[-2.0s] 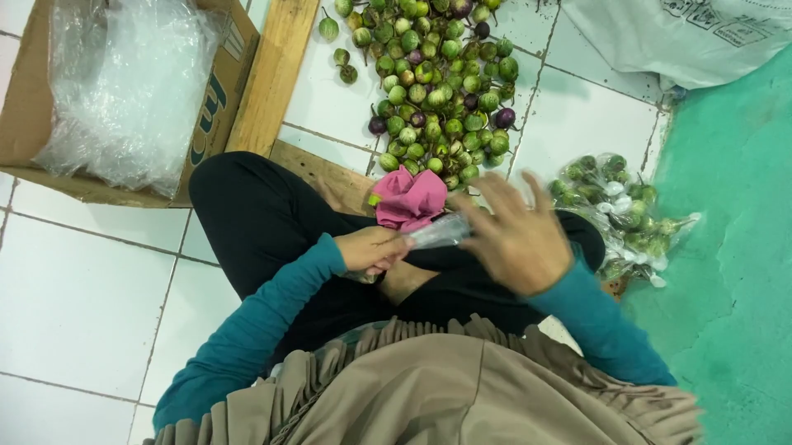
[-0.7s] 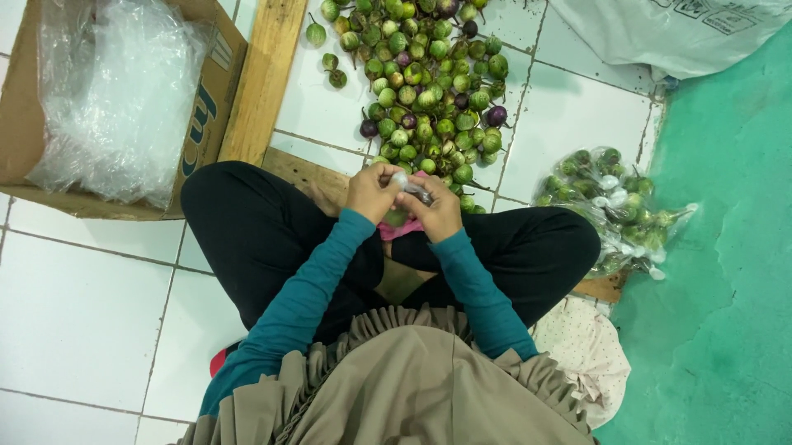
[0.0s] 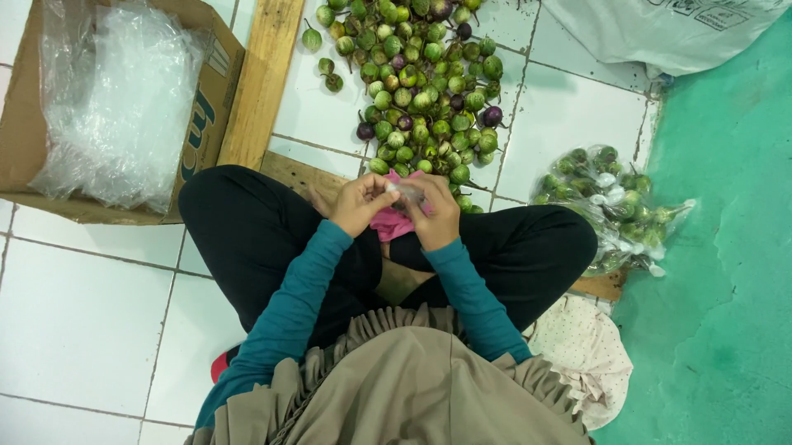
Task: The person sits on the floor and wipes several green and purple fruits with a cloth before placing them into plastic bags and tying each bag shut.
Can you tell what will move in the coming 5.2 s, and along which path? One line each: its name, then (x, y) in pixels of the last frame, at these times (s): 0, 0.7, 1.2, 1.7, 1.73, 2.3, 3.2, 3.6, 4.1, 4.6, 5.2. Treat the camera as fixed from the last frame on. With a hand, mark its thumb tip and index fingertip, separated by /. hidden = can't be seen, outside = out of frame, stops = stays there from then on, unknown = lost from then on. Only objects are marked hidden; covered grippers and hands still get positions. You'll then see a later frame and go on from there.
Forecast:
small filled plastic bag of fruits: (403, 198) (407, 204) (421, 204) (491, 179) (494, 177) (581, 203) hidden hidden hidden hidden hidden
left hand: (397, 193)/(394, 191) (404, 194)/(408, 188) (416, 185)/(423, 171) (491, 191)/(501, 155) (497, 192)/(506, 155) (573, 203)/(569, 183) (292, 124)/(285, 103) (132, 214)/(119, 205) (154, 223)/(143, 208) (135, 240)/(130, 224) (103, 230)/(100, 210)
right hand: (405, 191)/(402, 176) (416, 192)/(422, 162) (429, 178)/(431, 174) (510, 156)/(501, 145) (514, 158)/(507, 148) (595, 207)/(603, 200) (333, 134)/(323, 122) (177, 181)/(181, 170) (156, 189)/(181, 160) (188, 169)/(194, 166) (310, 177)/(290, 176)

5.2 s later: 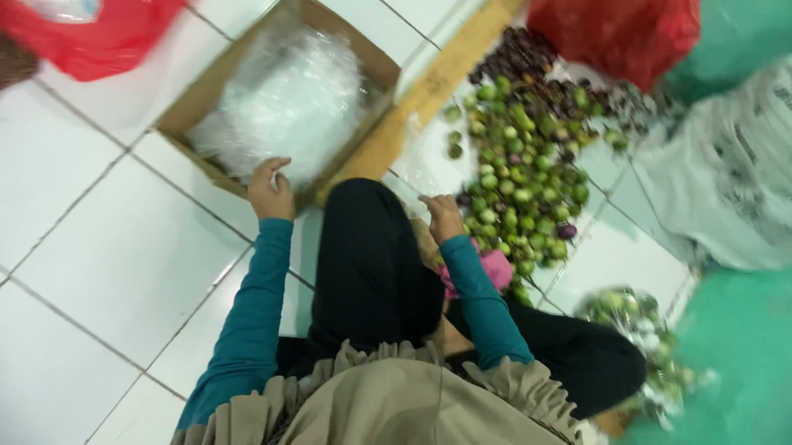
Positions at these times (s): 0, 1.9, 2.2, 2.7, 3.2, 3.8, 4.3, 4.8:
pink cloth: (490, 269) (636, 320) (648, 311) (650, 293) (600, 273) (585, 277) (550, 276) (519, 273)
clear plastic bag: (418, 158) (437, 193) stops
round green fruit with stem: hidden hidden hidden hidden (562, 258) (537, 270) (506, 278) (494, 288)
left hand: (276, 175)/(288, 160) (565, 246)/(575, 240) (573, 222)/(571, 207) (571, 215)/(558, 198) (577, 269)/(573, 248) (539, 273)/(530, 278) (499, 265)/(511, 281) (505, 285)/(502, 281)
right hand: (433, 204)/(418, 197) (602, 282)/(587, 281) (612, 277)/(599, 272) (616, 276)/(613, 261) (569, 280)/(587, 252) (599, 276)/(581, 256) (549, 275)/(555, 258) (521, 271)/(516, 266)

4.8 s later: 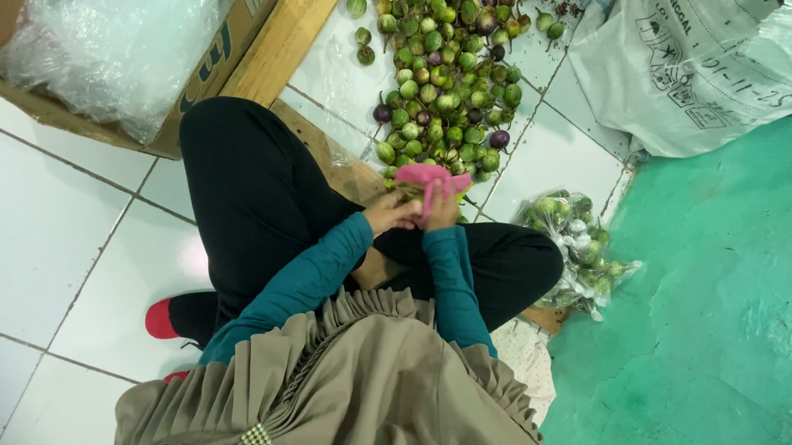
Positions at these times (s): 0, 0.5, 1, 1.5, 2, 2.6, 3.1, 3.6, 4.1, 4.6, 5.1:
pink cloth: (433, 184) (427, 186) (425, 180) (424, 179) (407, 183) (415, 184) (430, 182) (425, 183) (424, 183) (430, 180) (430, 181)
round green fruit with stem: (412, 204) (401, 201) (402, 199) (399, 194) hidden hidden (398, 190) (401, 194) (400, 196) (404, 185) (410, 191)
left hand: (420, 200)/(421, 196) (416, 209)/(402, 196) (412, 206)/(398, 189) (411, 203)/(401, 182) (408, 191)/(397, 169) (408, 191)/(406, 176) (410, 199)/(407, 173) (403, 202)/(402, 172) (397, 204)/(406, 164) (400, 192)/(409, 159) (412, 186)/(405, 176)
right hand: (434, 181)/(432, 178) (409, 182)/(426, 164) (403, 185)/(427, 169) (406, 180)/(421, 173) (393, 189)/(395, 170) (393, 191)/(411, 171) (428, 178)/(433, 172) (419, 183)/(421, 180) (415, 178)/(416, 188) (414, 179)/(431, 170) (426, 178)/(434, 178)

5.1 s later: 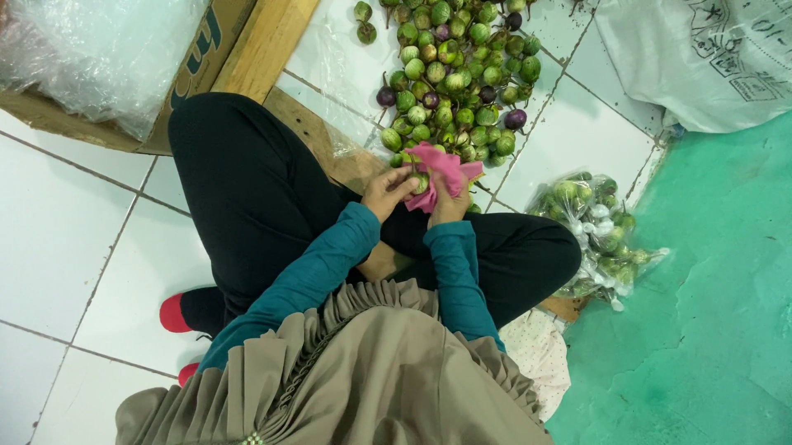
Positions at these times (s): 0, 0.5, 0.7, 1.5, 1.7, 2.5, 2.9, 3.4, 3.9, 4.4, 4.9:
pink cloth: (439, 173) (435, 172) (446, 167) (466, 151) (459, 142) (475, 144) stops
clear plastic bag: (342, 95) (342, 95) (342, 95) (342, 95) (342, 95) (333, 65) (392, 89) (366, 100) (376, 109) (379, 119) (387, 129)
round green fruit with stem: (418, 183) (406, 190) (414, 186) (404, 191) (400, 183) (410, 173) (416, 178) (432, 186) (424, 156) (402, 195) (403, 188)
left hand: (420, 179)/(413, 166) (422, 193)/(409, 150) (425, 192)/(410, 146) (399, 178)/(402, 153) (397, 169)/(399, 148) (353, 65)/(340, 57) (378, 113)/(387, 87) (339, 98)/(338, 80) (356, 117)/(356, 102) (371, 130)/(363, 117) (388, 138)/(374, 129)
right hand: (435, 170)/(444, 169) (417, 173)/(438, 152) (440, 163)/(461, 155) (478, 147)/(503, 138) (457, 153)/(469, 137) (434, 158)/(434, 148) (440, 159)/(439, 149) (468, 170)/(473, 156) (464, 152)/(470, 137) (408, 162)/(412, 144) (410, 154)/(408, 156)

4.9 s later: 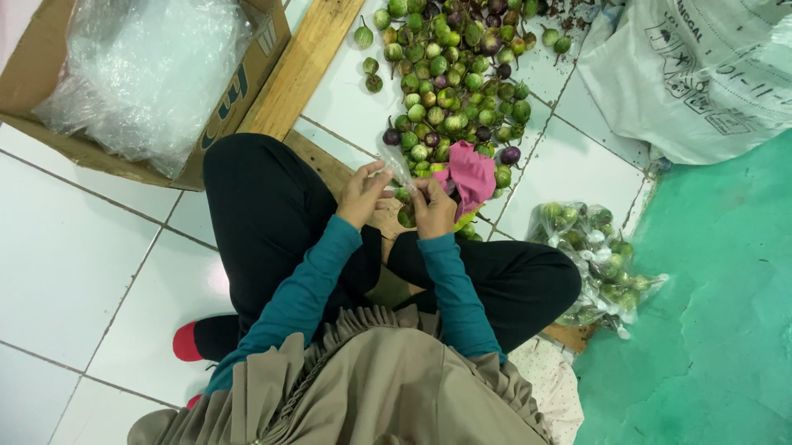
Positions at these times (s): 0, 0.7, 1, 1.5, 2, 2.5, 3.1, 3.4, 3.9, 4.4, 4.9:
pink cloth: (469, 174) (469, 174) (469, 174) (469, 174) (469, 174) (469, 174) (449, 178) (455, 179) (574, 194) (448, 184) (445, 190)
clear plastic bag: (392, 162) (399, 169) (409, 183) (382, 185) (352, 124) (386, 151) (359, 106) (350, 85) stops
round green fruit with stem: (407, 216) (424, 202) (424, 179) (406, 192) (407, 158) (400, 148) (359, 139) (359, 121) stops
oval green fruit: hidden hidden hidden hidden hidden hidden hidden hidden hidden (410, 184) (430, 207)
left hand: (393, 170)/(380, 163) (398, 173)/(395, 175) (406, 185)/(404, 185) (408, 175)/(403, 175) (402, 141)/(393, 144) (383, 127)/(375, 131) (341, 101)/(337, 87) (403, 160)/(409, 151) (389, 179)/(395, 163) (425, 197)/(420, 168) (430, 202)/(421, 178)
right hand: (413, 184)/(411, 186) (452, 179)/(458, 165) (458, 174)/(464, 163) (420, 179)/(424, 154) (407, 173)/(410, 148) (403, 156)/(412, 161) (448, 178)/(456, 155) (472, 174)/(473, 163) (578, 189)/(573, 176) (465, 179)/(448, 164) (472, 177)/(456, 185)

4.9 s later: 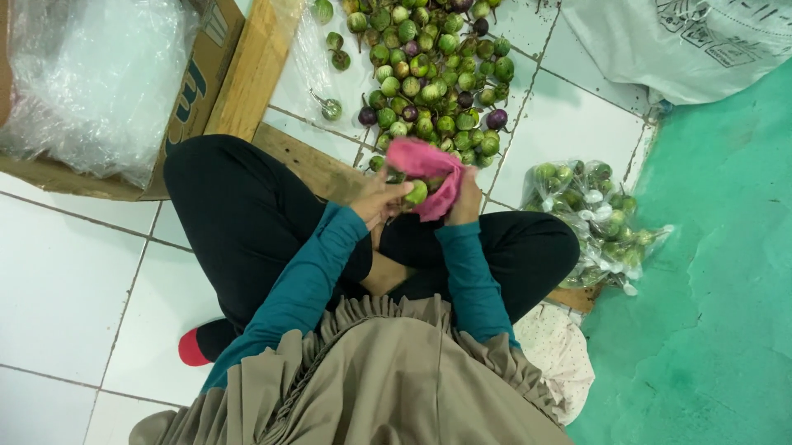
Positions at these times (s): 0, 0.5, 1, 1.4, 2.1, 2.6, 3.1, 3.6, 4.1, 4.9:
pink cloth: (428, 172) (395, 191) (409, 190) (396, 173) (408, 172) (433, 176) (415, 171) (414, 171) (394, 193) (483, 173)
oval green fruit: (415, 192) hidden hidden hidden (394, 194) (386, 190) (399, 193) (401, 193) (384, 183) (356, 166)
left hand: (413, 187)/(403, 161) (410, 201)/(415, 200) (411, 192)/(417, 192) (404, 187)/(410, 180) (413, 194)/(409, 178) (402, 185)/(394, 173) (413, 198)/(400, 167) (414, 201)/(397, 179) (404, 195)/(393, 186) (370, 167)/(356, 154)
right hand: (454, 156)/(440, 164) (417, 174)/(411, 196) (437, 164)/(434, 184) (402, 189)/(403, 173) (416, 175)/(419, 174) (467, 159)/(450, 165) (418, 172)/(437, 153) (419, 171)/(433, 160) (389, 198)/(386, 185) (517, 160)/(510, 153)

